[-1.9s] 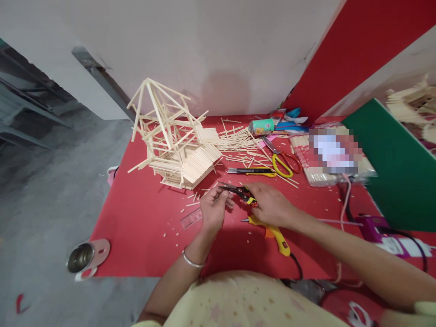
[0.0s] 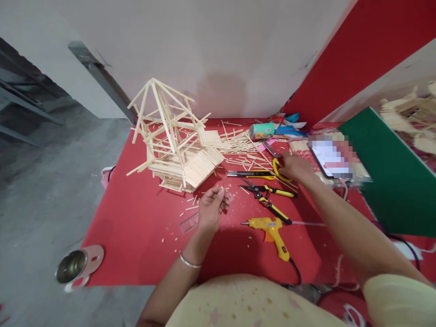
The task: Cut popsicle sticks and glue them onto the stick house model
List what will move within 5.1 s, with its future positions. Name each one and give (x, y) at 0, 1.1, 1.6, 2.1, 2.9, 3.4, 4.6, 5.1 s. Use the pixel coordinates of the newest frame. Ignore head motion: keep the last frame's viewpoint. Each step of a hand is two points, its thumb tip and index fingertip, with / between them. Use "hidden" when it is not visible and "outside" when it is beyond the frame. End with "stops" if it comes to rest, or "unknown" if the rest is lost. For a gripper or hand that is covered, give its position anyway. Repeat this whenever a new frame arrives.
large scissors with yellow and red handles: (277, 162) (248, 215) (248, 215) (248, 215) (246, 215) (246, 214) (257, 196) (251, 195)
short wooden stick piece: (221, 190) (223, 201) (223, 197) (223, 199) (222, 198) (222, 199) (226, 195) (230, 198)
left hand: (224, 190)/(222, 192) (230, 201)/(229, 200) (228, 197)/(227, 200) (229, 200)/(228, 201) (227, 199)/(227, 202) (229, 199)/(227, 199) stops
right hand: (279, 169)/(284, 157) (240, 221)/(242, 202) (239, 217)/(242, 201) (240, 217)/(244, 205) (239, 216)/(243, 205) (238, 217)/(241, 202) (241, 201)/(245, 189) (234, 200)/(239, 188)

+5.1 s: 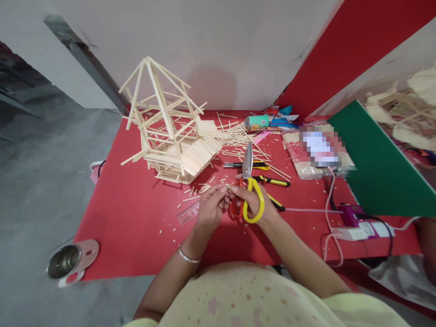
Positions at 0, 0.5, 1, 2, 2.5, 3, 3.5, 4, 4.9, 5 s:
large scissors with yellow and red handles: (249, 182) (249, 187) (242, 202) (243, 201) (245, 202) (244, 200) (248, 200) (245, 200) stops
short wooden stick piece: (228, 186) (230, 194) (220, 191) (220, 191) (223, 189) (220, 192) (220, 189) (218, 193) stops
left hand: (227, 187)/(228, 188) (230, 192)/(228, 194) (220, 189)/(217, 188) (223, 186)/(222, 193) (223, 186)/(222, 193) (221, 188)/(220, 194) (223, 188)/(220, 196) (226, 191)/(219, 201) stops
right hand: (232, 187)/(236, 178) (235, 197)/(235, 182) (237, 205)/(240, 190) (240, 202)/(242, 187) (241, 202)/(243, 193) (245, 201)/(242, 189) (250, 200)/(246, 191) (247, 200)/(243, 193) stops

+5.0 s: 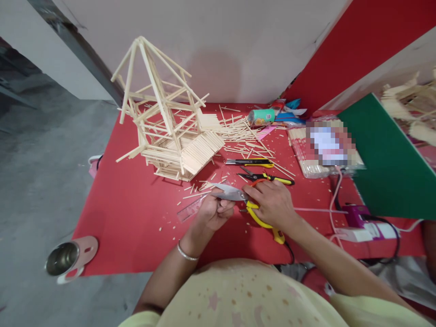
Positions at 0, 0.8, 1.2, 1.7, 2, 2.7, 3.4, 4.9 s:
large scissors with yellow and red handles: (247, 201) (280, 176) stops
short wooden stick piece: (220, 193) (210, 187) (197, 189) (187, 177) (184, 173) (182, 175) (182, 176) hidden
left hand: (230, 192)/(222, 203) (210, 186)/(215, 192) (193, 190)/(201, 198) (184, 178)/(179, 173) (177, 174)/(178, 170) (177, 177)/(177, 174) (176, 179)/(178, 174) (207, 220)/(208, 221)
right hand: (249, 199)/(244, 189) (267, 186)/(264, 180) (207, 194)/(201, 190) (197, 183)/(193, 179) (196, 180)/(189, 173) (195, 180)/(191, 174) (195, 181)/(190, 174) (236, 213)/(233, 212)

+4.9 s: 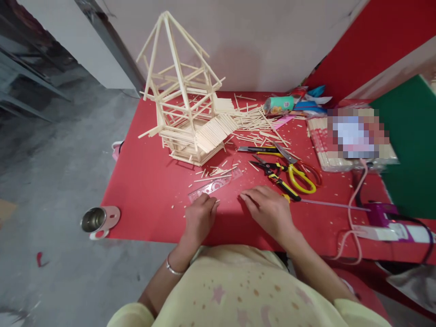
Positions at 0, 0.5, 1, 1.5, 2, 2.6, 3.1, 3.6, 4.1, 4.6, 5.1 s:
large scissors with yellow and red handles: (295, 167) (295, 167) (295, 167) (295, 167) (293, 163) (301, 162) (310, 166) (270, 183) (270, 183) (268, 182) (269, 180)
short wooden stick piece: (231, 170) (229, 168) (229, 168) (243, 172) (256, 159) (255, 153) (257, 154) (250, 161) stops
left hand: (216, 202)/(217, 204) (206, 195)/(210, 196) (207, 190)/(209, 190) (244, 176)/(241, 171) (261, 164)/(254, 161) (260, 155)/(252, 156) (260, 152)/(253, 155) (255, 164)/(254, 164) stops
right hand: (245, 196)/(242, 196) (240, 164)/(239, 165) (239, 161)/(235, 159) (245, 171)/(242, 177) (301, 171)/(300, 162) (312, 170)/(313, 151) (305, 168)/(314, 151) (264, 187)/(269, 165) (262, 186)/(264, 172) (260, 186)/(264, 168) (261, 185)/(266, 164)

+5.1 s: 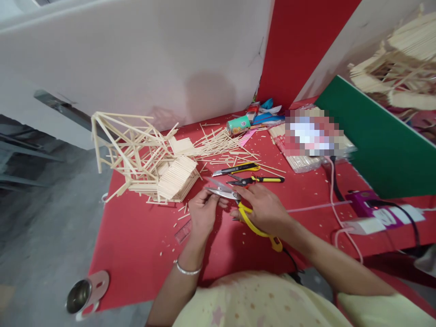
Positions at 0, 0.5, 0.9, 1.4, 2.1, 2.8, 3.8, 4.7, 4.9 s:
large scissors with yellow and red handles: (240, 203) (241, 205) (249, 186) (259, 172) stops
short wooden stick piece: (213, 192) (214, 193) (215, 190) (209, 194) (179, 208) (169, 211) (162, 202) (160, 202) (165, 207)
left hand: (220, 191)/(221, 194) (220, 193)/(220, 196) (220, 190)/(218, 190) (210, 192)/(207, 192) (178, 210)/(179, 208) (166, 212)/(171, 209) (161, 203)/(165, 207) (161, 203)/(165, 206) (164, 210)/(167, 213)
right hand: (233, 212)/(235, 188) (233, 211)/(236, 191) (246, 189)/(250, 177) (254, 181)/(252, 174) (230, 185)/(232, 183) (177, 215)/(171, 212) (172, 208)/(164, 201) (173, 209)/(161, 204) (176, 218)/(164, 213)

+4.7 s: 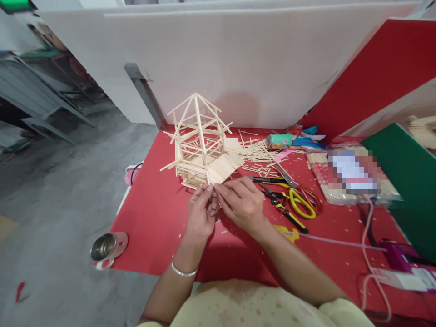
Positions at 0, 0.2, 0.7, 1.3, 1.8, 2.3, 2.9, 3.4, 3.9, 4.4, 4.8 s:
yellow hot glue gun: (287, 233) (287, 233) (285, 237) (296, 229) (249, 172) (246, 172) (247, 172) (247, 170) (251, 173) (253, 174) (277, 196)
short wooden stick piece: (212, 185) (215, 192) (237, 208) (217, 199) (212, 191) (213, 190) (213, 189) (213, 189) (213, 188) (212, 184) (211, 183)
left hand: (215, 186)/(212, 191) (216, 194)/(212, 198) (240, 212)/(236, 211) (219, 202)/(217, 203) (215, 195)/(213, 197) (217, 194)/(214, 196) (216, 192)/(214, 195) (216, 192)/(214, 196) (216, 190)/(216, 196) (217, 187)/(215, 192) (218, 186)/(217, 190)
right hand: (222, 196)/(214, 187) (222, 205)/(215, 196) (293, 250)/(295, 237) (292, 245)/(300, 247) (248, 181)/(260, 177) (248, 181)/(257, 176) (250, 180)/(257, 178) (250, 179)/(257, 174) (254, 182)/(260, 177) (251, 184)/(264, 180) (265, 206)/(284, 211)

